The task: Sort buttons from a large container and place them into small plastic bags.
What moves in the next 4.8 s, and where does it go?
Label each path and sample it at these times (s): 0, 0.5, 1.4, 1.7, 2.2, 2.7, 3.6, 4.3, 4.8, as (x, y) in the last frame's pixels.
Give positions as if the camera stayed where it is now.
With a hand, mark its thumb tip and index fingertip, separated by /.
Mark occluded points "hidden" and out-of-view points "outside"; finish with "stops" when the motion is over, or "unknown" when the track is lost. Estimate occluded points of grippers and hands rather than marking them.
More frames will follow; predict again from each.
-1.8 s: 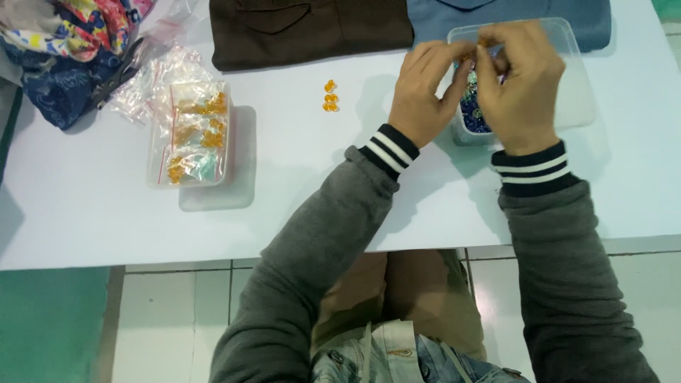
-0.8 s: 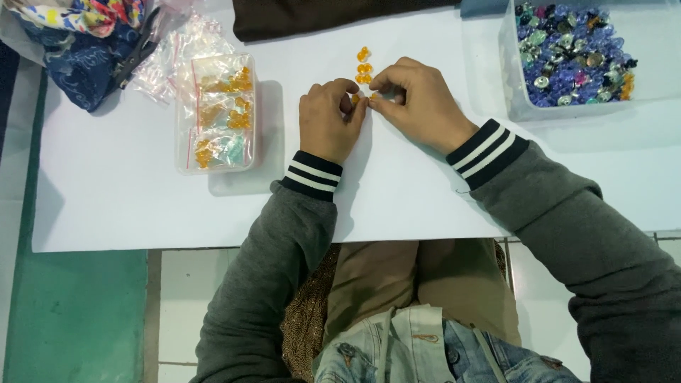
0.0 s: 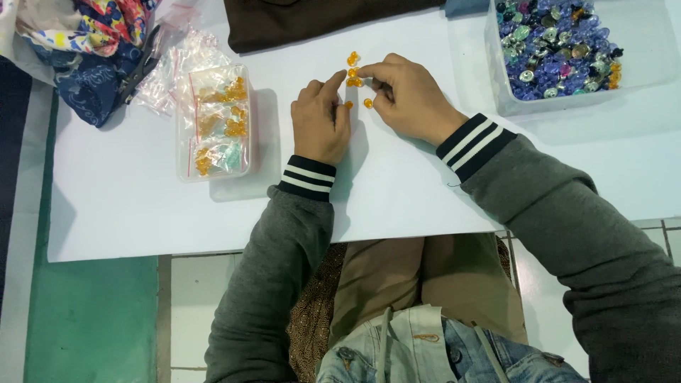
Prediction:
small clear zip bag: hidden hidden hidden hidden (132, 80) (107, 54) (349, 18) (358, 26) (358, 26)
left hand: (338, 106)/(345, 74) (344, 99)/(350, 72) (241, 119)/(231, 93) (138, 86)/(135, 109) (126, 107)/(134, 113) (109, 83)/(112, 102) (357, 56)/(348, 23) (358, 54)/(364, 57) (355, 54)/(361, 43)
right hand: (379, 91)/(357, 75) (383, 91)/(361, 78) (360, 89)/(349, 73) (328, 121)/(331, 63) (336, 114)/(343, 60) (364, 91)/(373, 44) (364, 53)/(359, 37) (383, 49)/(370, 50) (377, 57)/(372, 51)

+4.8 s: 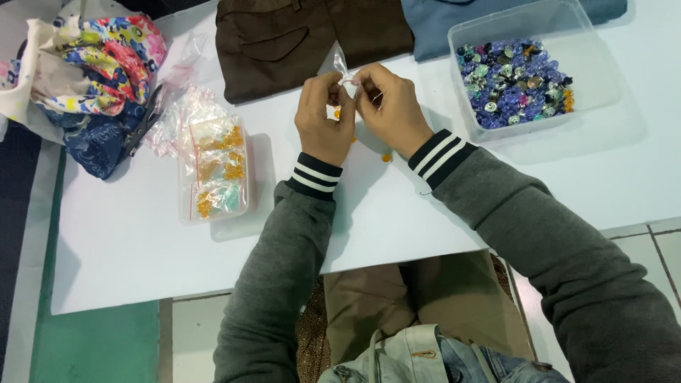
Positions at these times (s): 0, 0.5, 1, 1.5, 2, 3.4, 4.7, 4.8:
small clear zip bag: (339, 66) (351, 80) (364, 89) (357, 96) (353, 99) (320, 91) (310, 85) (319, 88)
orange button: (335, 121) (335, 121) (335, 121) (335, 121) (335, 121) (335, 121) (347, 128) (357, 106)
left hand: (339, 89)/(343, 79) (342, 93)/(347, 80) (371, 114)/(364, 67) (377, 108)/(356, 68) (378, 110)/(356, 78) (341, 96)/(315, 72) (331, 85)/(303, 64) (341, 90)/(312, 66)
right hand: (358, 90)/(353, 86) (350, 99)/(356, 105) (368, 99)/(364, 102) (363, 93)/(352, 70) (363, 91)/(352, 75) (362, 135)/(357, 136) (353, 131)/(348, 134) (356, 112)/(351, 114)

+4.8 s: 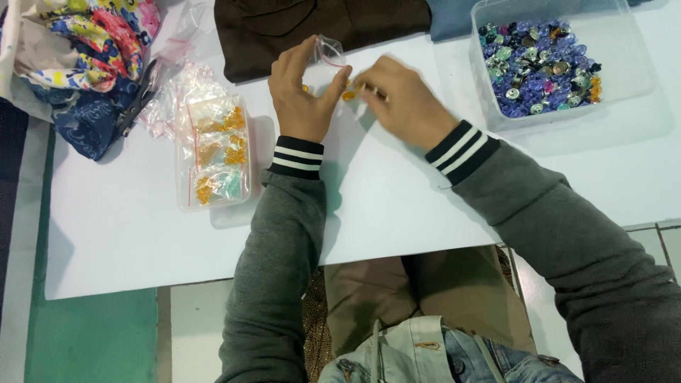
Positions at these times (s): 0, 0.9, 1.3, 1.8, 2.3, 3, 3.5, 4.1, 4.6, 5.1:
small clear zip bag: (323, 64) (296, 56) (316, 65) (334, 71) (303, 62) (329, 68) (341, 73) (370, 107) (368, 103) (374, 96)
orange button: (343, 84) (343, 84) (344, 85) (373, 52) hidden hidden hidden hidden hidden hidden
orange button: (347, 81) (347, 81) (347, 81) (347, 81) (347, 81) (364, 45) hidden hidden hidden hidden
left hand: (347, 67)/(317, 39) (317, 51)/(283, 37) (336, 59)/(309, 44) (359, 74)/(330, 50) (324, 54)/(294, 40) (350, 66)/(318, 43) (364, 74)/(336, 48) (359, 80)/(357, 83) (355, 94)/(345, 101) (354, 94)/(356, 93)
right hand: (362, 91)/(357, 93) (372, 76)/(368, 64) (357, 103)/(358, 107) (376, 53)/(373, 57) (371, 66)/(363, 53) (366, 41)/(360, 36) (357, 53)/(348, 46) (363, 75)/(363, 80) (372, 94)/(379, 98) (368, 87)/(351, 42)

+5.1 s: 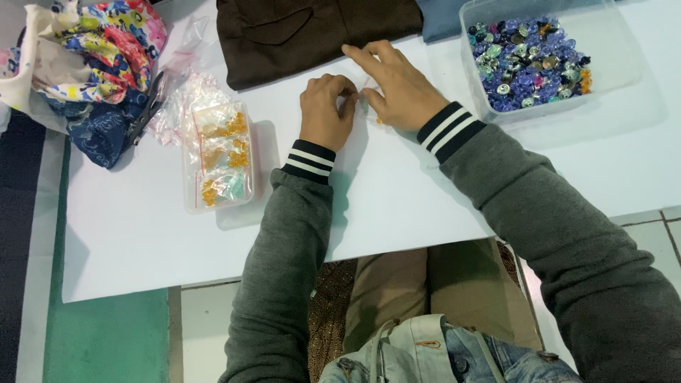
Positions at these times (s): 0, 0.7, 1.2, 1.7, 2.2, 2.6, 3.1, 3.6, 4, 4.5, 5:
small clear zip bag: (370, 98) (364, 93) (373, 108) (364, 78) (333, 94) (254, 139) (246, 152) (247, 154) (245, 152) (252, 145) (252, 145)
left hand: (351, 97)/(353, 95) (348, 96)/(345, 99) (362, 92)/(354, 95) (340, 70)/(338, 79) (309, 105)/(308, 117) (225, 153)/(224, 159) (222, 164)/(220, 167) (220, 154)/(206, 155) (229, 153)/(225, 157) (369, 172)/(349, 144) (405, 100)/(399, 63)
right hand: (364, 90)/(346, 47) (372, 81)/(371, 67) (371, 86)/(366, 85) (369, 87)/(358, 68) (345, 96)/(340, 85) (267, 135)/(260, 108) (265, 147)/(260, 136) (265, 169)/(264, 154) (261, 172)/(260, 159) (356, 110)/(353, 91) (433, 120)/(432, 84)

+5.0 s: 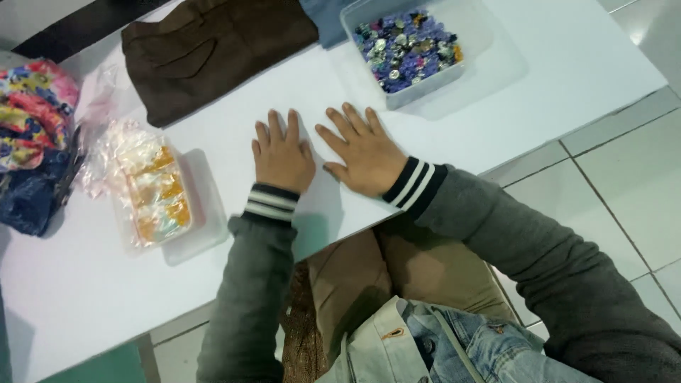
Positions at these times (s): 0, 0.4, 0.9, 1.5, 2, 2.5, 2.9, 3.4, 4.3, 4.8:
left hand: (304, 145)/(291, 114) (325, 99)/(337, 84) (356, 96)/(364, 77) (360, 90)/(364, 67) (359, 91)/(362, 70) (361, 69)/(366, 72) (361, 56)/(364, 75) (359, 58)/(368, 30) (325, 68)/(360, 55) (344, 74)/(369, 65)
right hand: (325, 163)/(319, 130) (384, 178)/(366, 162) (380, 85)/(407, 88) (410, 11)/(400, 1) (386, 75)/(364, 47) (423, 38)/(428, 48) (410, 48)/(413, 54) (399, 22)/(384, 12) (429, 25)/(404, 41) (421, 39)/(398, 54)

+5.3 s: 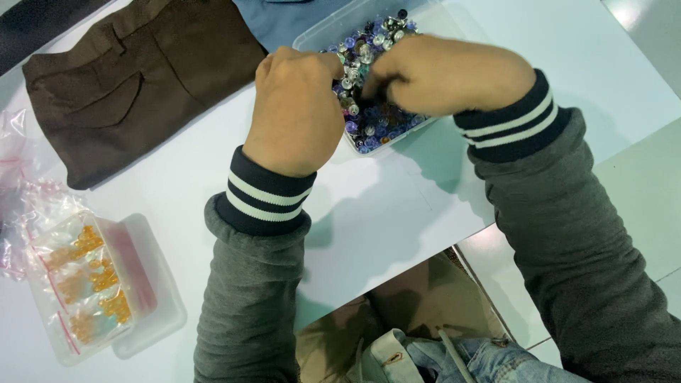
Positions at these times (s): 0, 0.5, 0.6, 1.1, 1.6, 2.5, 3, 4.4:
small dark button: hidden hidden hidden hidden hidden hidden (374, 30) (366, 44)
left hand: (305, 101)/(339, 79) (314, 106)/(336, 107) (316, 105)/(343, 100) (352, 117)/(357, 132) (350, 120)/(365, 138) (337, 98)/(363, 85) (339, 69)/(351, 78) (351, 50)/(362, 40)
right hand: (397, 87)/(362, 94) (392, 101)/(357, 105) (402, 75)/(366, 75) (390, 67)/(359, 65) (425, 87)/(431, 88) (427, 53)/(448, 70) (377, 36)/(372, 30) (373, 44)/(363, 47)

